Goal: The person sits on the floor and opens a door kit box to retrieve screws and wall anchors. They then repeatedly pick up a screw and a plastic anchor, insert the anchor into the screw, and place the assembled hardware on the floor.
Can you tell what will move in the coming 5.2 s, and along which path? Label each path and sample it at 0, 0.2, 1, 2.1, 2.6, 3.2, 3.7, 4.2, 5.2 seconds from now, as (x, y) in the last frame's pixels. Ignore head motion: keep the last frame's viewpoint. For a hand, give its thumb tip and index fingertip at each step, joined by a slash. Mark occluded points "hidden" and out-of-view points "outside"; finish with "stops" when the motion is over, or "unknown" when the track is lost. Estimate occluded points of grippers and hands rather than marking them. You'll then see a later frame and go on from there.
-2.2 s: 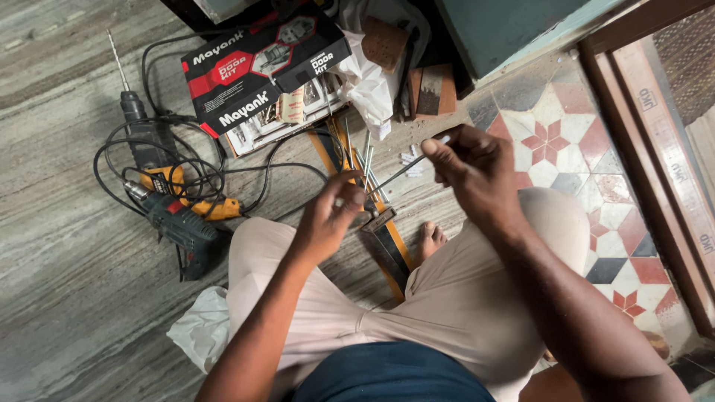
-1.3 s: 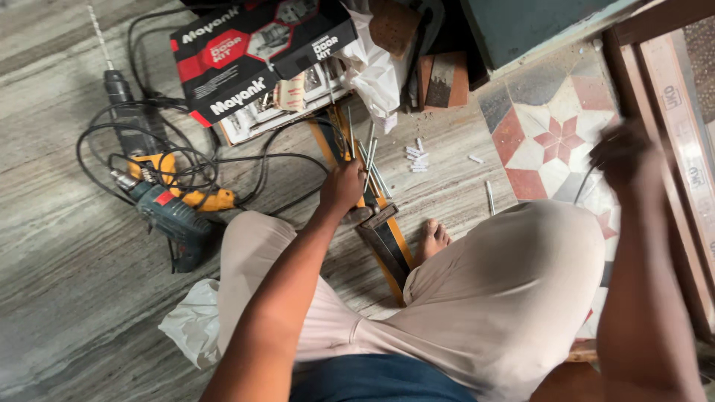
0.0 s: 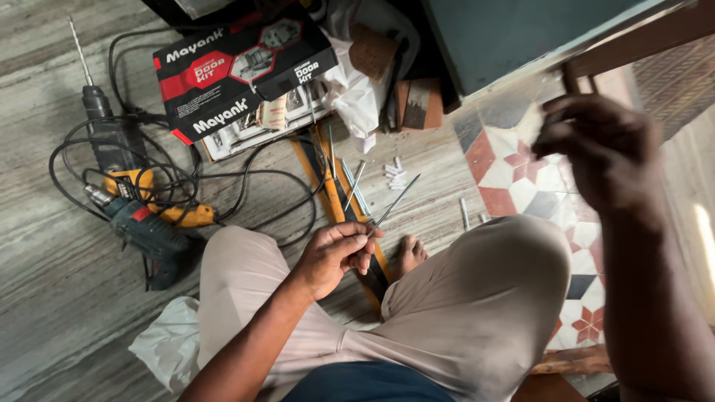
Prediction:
long steel screw: (670, 152) (707, 137) (707, 137) hidden hidden hidden hidden hidden hidden
long steel screw: (395, 202) (395, 206) (369, 224) (357, 281) (354, 286) (358, 285) (346, 274) (348, 292) (366, 228)
white plastic wall anchor: (438, 169) (431, 169) (384, 217) hidden hidden hidden hidden hidden (381, 214)
left hand: (361, 239)/(376, 236) (354, 246)/(371, 243) (339, 259)/(349, 261) (322, 315)/(302, 321) (319, 321)/(294, 329) (325, 318)/(308, 332) (316, 309)/(297, 322) (313, 321)/(300, 347) (333, 256)/(342, 270)
right hand: (548, 132)/(542, 120) (443, 170)/(442, 163) (396, 225)/(392, 213) (376, 305)/(368, 293) (372, 319)/(362, 306) (366, 304)/(363, 295) (354, 302)/(356, 285) (348, 318)/(357, 306) (358, 245)/(349, 236)

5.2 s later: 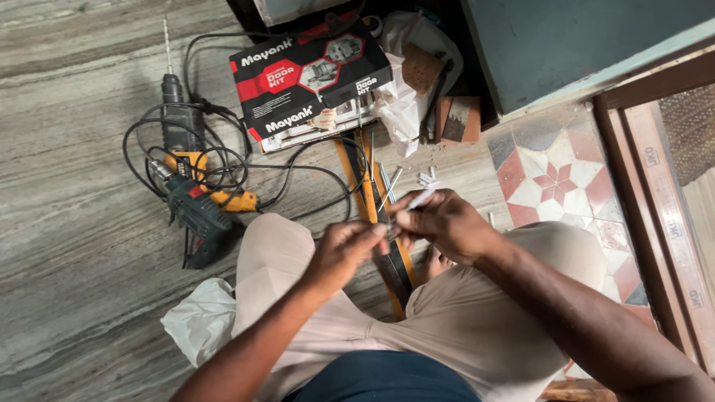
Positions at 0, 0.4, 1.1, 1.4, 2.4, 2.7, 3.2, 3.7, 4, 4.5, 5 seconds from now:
long steel screw: (400, 216) (535, 169) (485, 181) stops
long steel screw: hidden hidden (524, 215) hidden hidden hidden hidden (520, 241) (526, 195) (523, 198) hidden
white plastic wall anchor: (421, 198) (543, 137) (491, 155) stops
white plastic wall anchor: hidden hidden hidden hidden (387, 183) (380, 195) (380, 190) (380, 185) (395, 190) (375, 195) (372, 193)
left hand: (378, 228)/(383, 245) (374, 231)/(364, 221) (422, 187)/(418, 180) (440, 154)/(441, 152) (391, 183)/(396, 176) (383, 184)/(386, 186) (393, 174)/(393, 175) (382, 180)/(383, 177) (390, 182)/(389, 183) (369, 190)/(372, 188) (363, 190)/(368, 187)
right hand: (406, 216)/(394, 211) (535, 149)/(539, 150) (507, 170)/(514, 165) (508, 208)/(514, 209) (502, 206)/(509, 208) (504, 210)/(514, 210) (515, 197)/(522, 195) (509, 208)/(515, 205) (522, 195)/(525, 190) (537, 195)/(541, 185) (429, 150)/(430, 146)

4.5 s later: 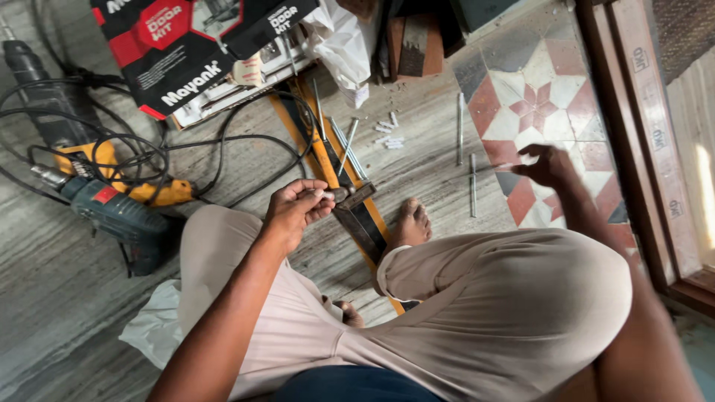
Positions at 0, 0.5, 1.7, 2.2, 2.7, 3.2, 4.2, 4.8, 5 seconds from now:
long steel screw: (500, 166) hidden (467, 259) stops
long steel screw: (347, 146) (347, 146) (353, 151) (305, 160) (258, 195) (255, 193) (261, 225) (253, 242) (256, 245)
white plastic wall anchor: hidden hidden (394, 172) (374, 179) (337, 219) (332, 218) (326, 235) (312, 269) (320, 265)
left hand: (319, 191)/(322, 187) (310, 197)/(315, 190) (349, 163)/(347, 164) (295, 167)/(295, 169) (239, 221)/(230, 226) (227, 226)/(224, 226) (231, 267)/(253, 284) (231, 274)/(249, 295) (236, 287)/(249, 307)
right hand: (517, 165)/(520, 153) (391, 121)/(392, 115) (393, 154)/(395, 142) (372, 184)/(374, 170) (347, 227)/(348, 215) (341, 229)/(342, 212) (329, 233)/(335, 235) (312, 272)/(312, 263) (325, 273)/(328, 263)

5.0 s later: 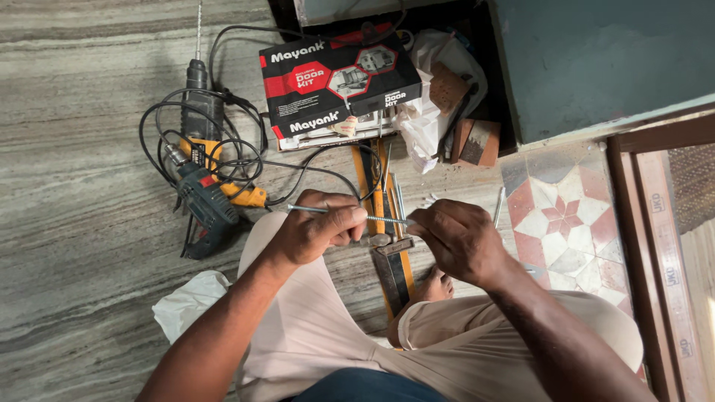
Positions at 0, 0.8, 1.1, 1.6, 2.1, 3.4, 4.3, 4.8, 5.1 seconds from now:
long steel screw: (349, 214) (350, 230) (348, 226) (364, 249) (360, 267) (372, 246) (373, 232) (370, 224) (395, 198)
white plastic wall anchor: (410, 222) (411, 238) (407, 226) hidden hidden hidden hidden hidden (446, 186)
left hand: (357, 214)/(352, 241) (358, 230)/(351, 252) (352, 223)/(363, 234) (359, 263)/(347, 272) (352, 277)/(336, 276) (363, 254)/(343, 259) (356, 242)/(326, 261) (366, 231)/(338, 242) (347, 191)/(351, 208)
right hand: (412, 229)/(416, 221) (411, 231)/(413, 240) (412, 233)/(413, 221) (405, 256)/(403, 239) (399, 278)/(400, 265) (404, 249)/(408, 240) (393, 235)/(408, 222) (393, 216)/(399, 220) (449, 186)/(446, 185)

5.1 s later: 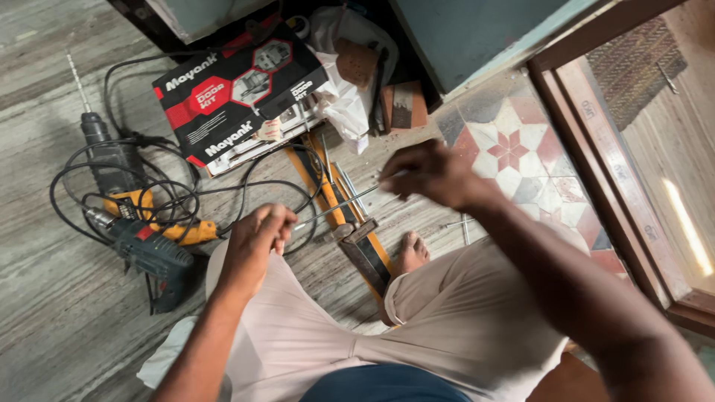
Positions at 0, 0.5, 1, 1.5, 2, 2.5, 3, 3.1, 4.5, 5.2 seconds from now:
long steel screw: (335, 208) (449, 156) (429, 183) stops
long steel screw: (355, 193) (355, 193) (355, 193) (355, 193) (355, 193) (361, 188) (318, 223) (311, 229) (327, 236) (326, 253)
white plastic wall anchor: (383, 184) (478, 159) (455, 192) stops
white plastic wall anchor: hidden hidden (320, 224) (330, 225) (325, 220) (313, 220) (294, 221) (293, 227) (299, 234) hidden
left hand: (283, 213)/(294, 227) (311, 231)/(317, 237) (319, 233)/(329, 222) (331, 227)/(333, 225) (326, 217)/(330, 209) (331, 215)/(335, 212) (302, 223)/(306, 218) (305, 227)/(310, 221) (308, 234)/(312, 231) (303, 255)/(305, 258)
right hand: (386, 183)/(383, 181) (486, 154)/(475, 156) (487, 174)/(490, 166) (468, 116)/(469, 104) (387, 175)/(390, 176) (366, 168)/(368, 179) (359, 227)/(345, 213) (358, 234)/(339, 213) (365, 235)/(346, 219) (354, 249)/(353, 239)

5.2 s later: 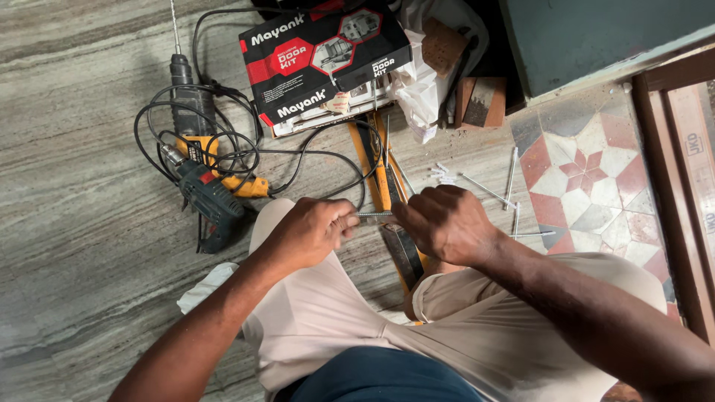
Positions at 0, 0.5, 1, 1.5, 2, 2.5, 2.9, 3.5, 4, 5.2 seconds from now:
long steel screw: (378, 214) (370, 225) (374, 240) (365, 239) (363, 245) (376, 238) (550, 146) (582, 131) stops
long steel screw: (402, 175) (402, 175) (402, 175) (402, 175) (402, 175) (402, 175) (402, 175) (402, 175) (407, 163) (450, 195)
white plastic wall anchor: hidden hidden hidden hidden hidden (346, 247) (451, 181) (563, 110) stops
left hand: (350, 219)/(351, 223) (344, 231)/(339, 232) (349, 246)/(351, 264) (339, 247)/(345, 259) (344, 250)/(348, 252) (351, 237)/(356, 204) (392, 186)/(396, 173) (415, 145)/(413, 146) (408, 149)/(408, 149) (435, 203)/(433, 199)
right hand: (401, 222)/(403, 212) (385, 247)/(389, 230) (387, 247)/(399, 235) (380, 241)/(395, 238) (388, 248)/(399, 251) (408, 222)/(413, 227) (544, 138)/(544, 141) (475, 145)/(476, 139) (455, 141)/(456, 137) (496, 187)/(486, 174)

